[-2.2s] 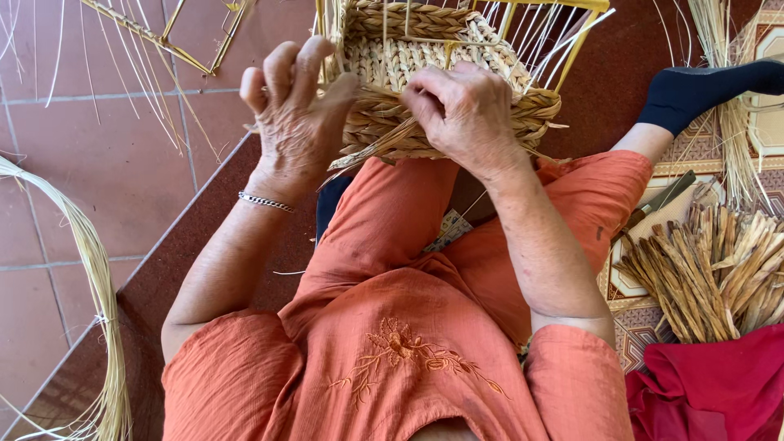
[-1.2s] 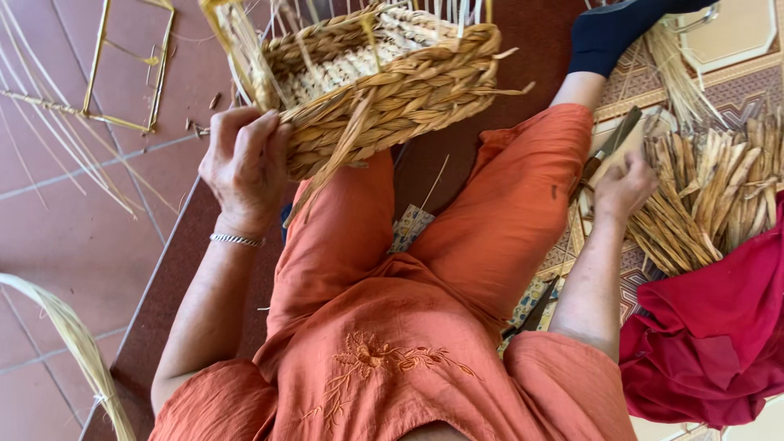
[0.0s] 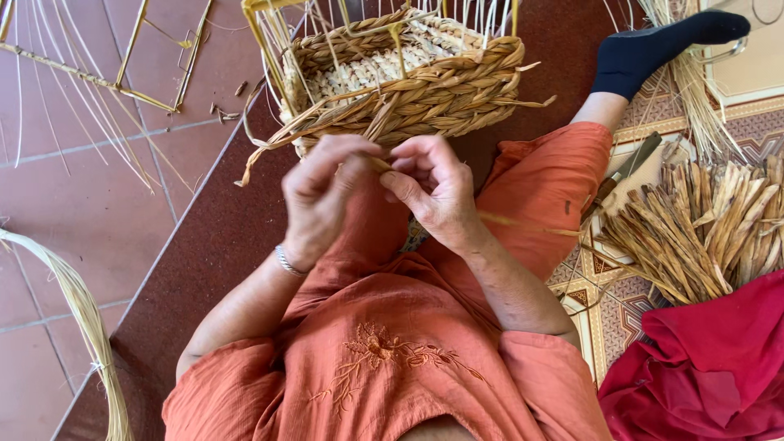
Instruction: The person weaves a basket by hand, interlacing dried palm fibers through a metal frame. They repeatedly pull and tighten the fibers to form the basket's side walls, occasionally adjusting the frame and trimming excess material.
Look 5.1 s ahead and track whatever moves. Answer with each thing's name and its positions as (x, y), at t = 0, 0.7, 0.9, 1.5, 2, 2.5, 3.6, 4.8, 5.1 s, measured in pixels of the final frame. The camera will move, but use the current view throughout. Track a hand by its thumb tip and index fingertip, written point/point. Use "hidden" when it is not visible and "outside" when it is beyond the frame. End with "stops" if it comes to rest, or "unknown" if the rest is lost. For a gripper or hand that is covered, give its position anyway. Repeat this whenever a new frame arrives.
dried palm fiber strip: (484, 217) (334, 186) (348, 215) (217, 150) (275, 139) (281, 137) (323, 63) hidden hidden
left hand: (362, 159)/(369, 145) (154, 109)/(54, 76) (345, 246)/(348, 166) (337, 130)/(327, 115) (378, 101)/(373, 94) (362, 166)/(352, 139) (357, 95)/(351, 93) (320, 109)/(305, 117) (306, 110)/(290, 113)
right hand: (384, 179)/(388, 158) (412, 211)/(422, 202) (374, 235)/(376, 226) (406, 80)/(406, 65) (403, 106)/(405, 104) (394, 74)/(405, 54) (386, 90)/(388, 88) (387, 83)/(392, 75) (656, 119)/(665, 114)

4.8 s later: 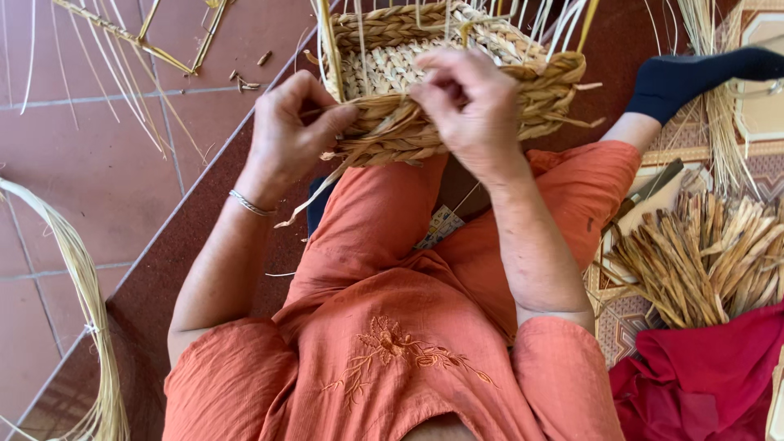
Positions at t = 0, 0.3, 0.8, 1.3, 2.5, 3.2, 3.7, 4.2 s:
woven basket on metal frame: (443, 80) (437, 82) (426, 69) (428, 46) (426, 76) (448, 61) (450, 64) (448, 57)
dried palm fiber strip: hidden hidden hidden (661, 250) (413, 175) (308, 158) (262, 82) (316, 80)
left hand: (347, 105)/(331, 111) (333, 104)/(317, 106) (303, 67)/(289, 76) (330, 37)/(311, 44) (379, 126)/(384, 116) (31, 48)/(8, 24) (350, 75)/(350, 61) (399, 74)/(396, 64)
right hand: (417, 84)/(422, 76) (675, 141)/(684, 137) (614, 243)/(616, 227) (629, 211)/(634, 215) (409, 154)/(396, 134) (440, 53)/(443, 39) (428, 69)/(436, 73) (426, 50)/(433, 49)

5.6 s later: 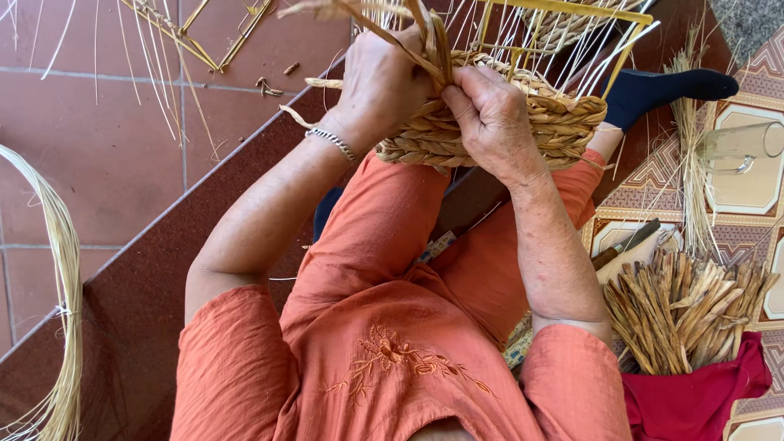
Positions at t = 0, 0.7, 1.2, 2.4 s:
dried palm fiber strip: (410, 51) (391, 57) hidden hidden
left hand: (429, 62)/(420, 60) (376, 66)/(380, 70) (398, 97)/(395, 54) (384, 150)/(379, 141)
right hand: (442, 89)/(441, 84) (434, 84)/(435, 75) (426, 101)/(433, 96) (410, 92)/(407, 81)

